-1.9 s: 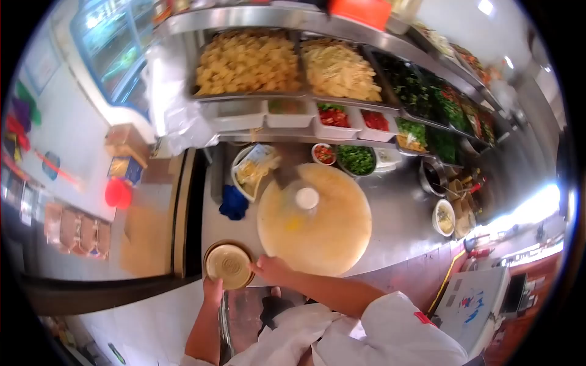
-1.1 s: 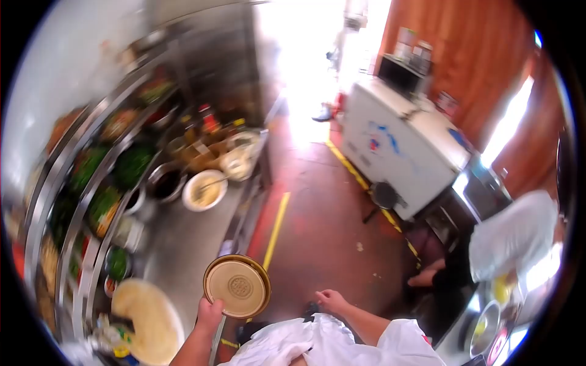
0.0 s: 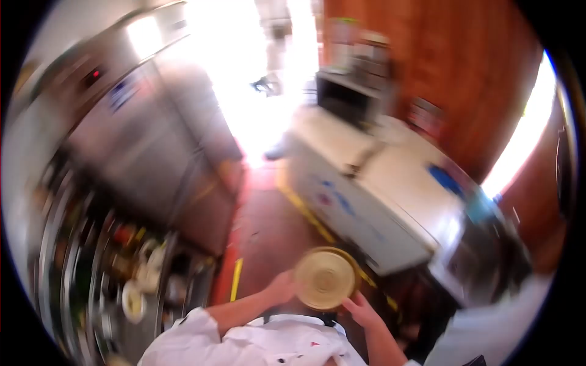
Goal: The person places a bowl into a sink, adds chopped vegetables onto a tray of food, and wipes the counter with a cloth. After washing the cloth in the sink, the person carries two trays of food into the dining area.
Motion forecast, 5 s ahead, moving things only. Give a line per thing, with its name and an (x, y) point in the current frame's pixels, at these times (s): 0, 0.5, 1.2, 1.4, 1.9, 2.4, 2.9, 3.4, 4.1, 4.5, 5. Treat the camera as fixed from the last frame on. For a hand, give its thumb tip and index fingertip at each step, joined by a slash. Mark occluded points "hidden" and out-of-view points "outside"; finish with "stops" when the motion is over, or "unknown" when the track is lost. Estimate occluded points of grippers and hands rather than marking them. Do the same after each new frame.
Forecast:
stack of tan ceramic bowls: (325, 278) (219, 317) outside outside hidden hidden hidden hidden hidden hidden hidden
left hand: (303, 285)/(308, 279) (214, 330)/(216, 324) outside outside unknown
right hand: (342, 298)/(339, 290) (235, 314)/(233, 313) outside outside unknown

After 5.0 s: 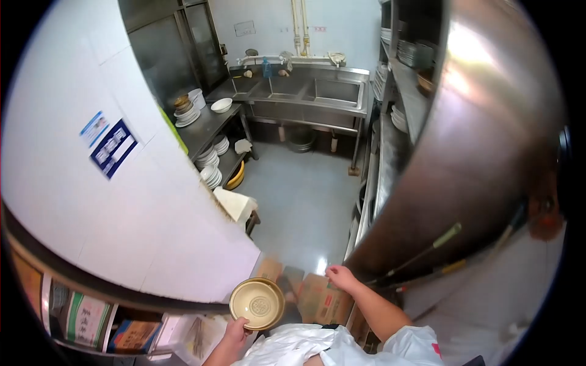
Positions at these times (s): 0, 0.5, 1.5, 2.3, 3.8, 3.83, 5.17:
stack of tan ceramic bowls: (256, 305) (277, 147) (234, 85) (244, 96) hidden hidden hidden
left hand: (246, 321)/(250, 315) (267, 157)/(270, 157) (221, 91)/(223, 95) (219, 126)/(221, 130) (285, 172)/(289, 178) (286, 174)/(290, 181) outside
right hand: (326, 272)/(327, 274) (340, 207)/(341, 212) (239, 83)/(239, 86) (245, 97)/(245, 99) (278, 183)/(276, 185) (282, 188)/(279, 191) outside

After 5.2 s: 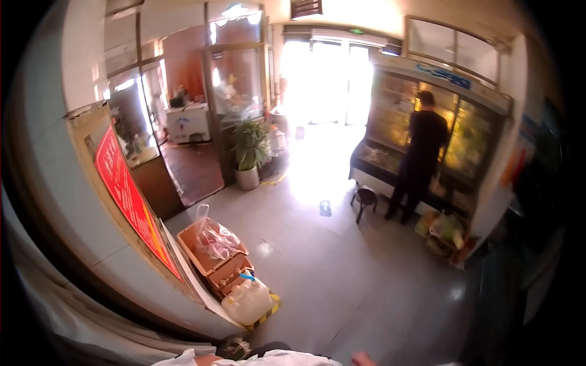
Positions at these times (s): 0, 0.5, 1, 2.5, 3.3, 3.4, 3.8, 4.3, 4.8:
left hand: (237, 352)/(234, 352) (260, 246)/(259, 248) (238, 207)/(237, 211) (159, 139)/(155, 141) (150, 139)/(150, 140) (151, 140)/(151, 141) (151, 151)/(152, 152) (135, 142)/(134, 144) (130, 147)/(129, 150)
right hand: (354, 338)/(357, 338) (336, 246)/(336, 248) (298, 188)/(300, 191) (177, 133)/(177, 135) (173, 135)/(173, 136) (167, 134)/(168, 135) (168, 136)/(169, 137) (161, 136)/(162, 137) (172, 135)/(173, 136)

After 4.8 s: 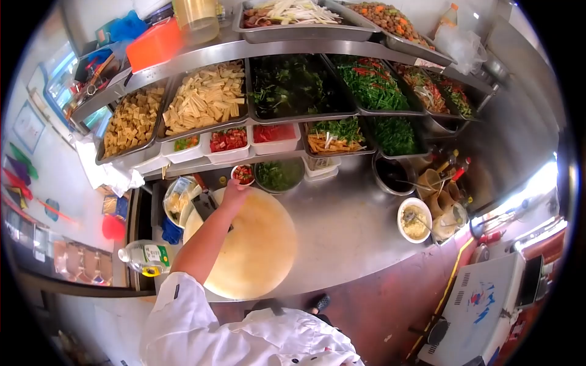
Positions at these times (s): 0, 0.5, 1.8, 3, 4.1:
small white bowl: (243, 175) (243, 175) (198, 256) (198, 262) (198, 262)
metal tray of pale tofu strips: (206, 97) (206, 97) (206, 97) (205, 102) (192, 193)
chopped red and green peppers: (243, 175) (243, 175) (200, 256) (198, 262) (198, 262)
left hand: (250, 187)/(241, 182) (250, 187)/(234, 171) (211, 265)/(183, 248) (189, 133)/(193, 132) (164, 257)/(168, 253)
right hand: (350, 350)/(349, 349) (394, 311)/(393, 311) (359, 315)/(360, 314) (357, 319)/(356, 321) (305, 98)/(298, 104)

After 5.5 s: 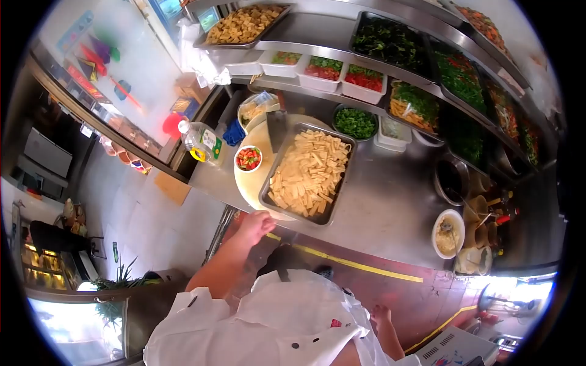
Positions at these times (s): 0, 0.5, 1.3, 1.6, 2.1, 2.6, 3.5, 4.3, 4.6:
small white bowl: (248, 158) (245, 157) (287, 156) (296, 151) (300, 133) (292, 136) (310, 139) (313, 134) (310, 134)
chopped red and green peppers: (248, 158) (246, 157) (289, 159) (299, 156) (304, 144) (307, 160) stops
left hand: (267, 214)/(269, 215) (244, 165)/(245, 159) (277, 159)/(282, 145) (286, 153)/(290, 139) (290, 134)/(292, 117) (282, 139)/(284, 123) (295, 144)/(300, 126) (302, 138)/(306, 120) (296, 140)/(301, 121)
right hand: (376, 305)/(374, 306) (355, 285)/(354, 283) (345, 312)/(343, 311) (347, 319)/(342, 316) (350, 309)/(347, 309) (345, 312)/(342, 312) (351, 305)/(348, 305) (351, 305)/(349, 304) (353, 300)/(351, 299)

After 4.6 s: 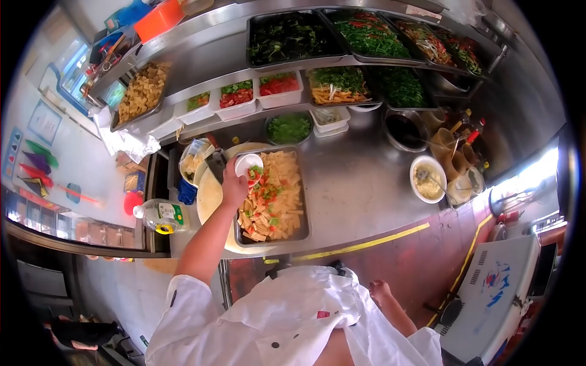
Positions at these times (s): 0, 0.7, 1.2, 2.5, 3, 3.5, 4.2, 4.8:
small white bowl: (248, 167) (254, 162) (239, 170) (204, 210) (205, 204) stops
left hand: (240, 176)/(235, 158) (246, 172)/(244, 152) (231, 181)/(230, 161) (218, 213)/(208, 207) (274, 214)/(276, 196) (265, 184)/(268, 175) (261, 178)/(258, 170) (263, 160)/(263, 153)
right hand: (372, 283)/(370, 283) (371, 285)/(370, 286) (372, 289)/(369, 288) (372, 281)/(369, 279) (372, 291)/(369, 294) (374, 294)/(371, 296) stops

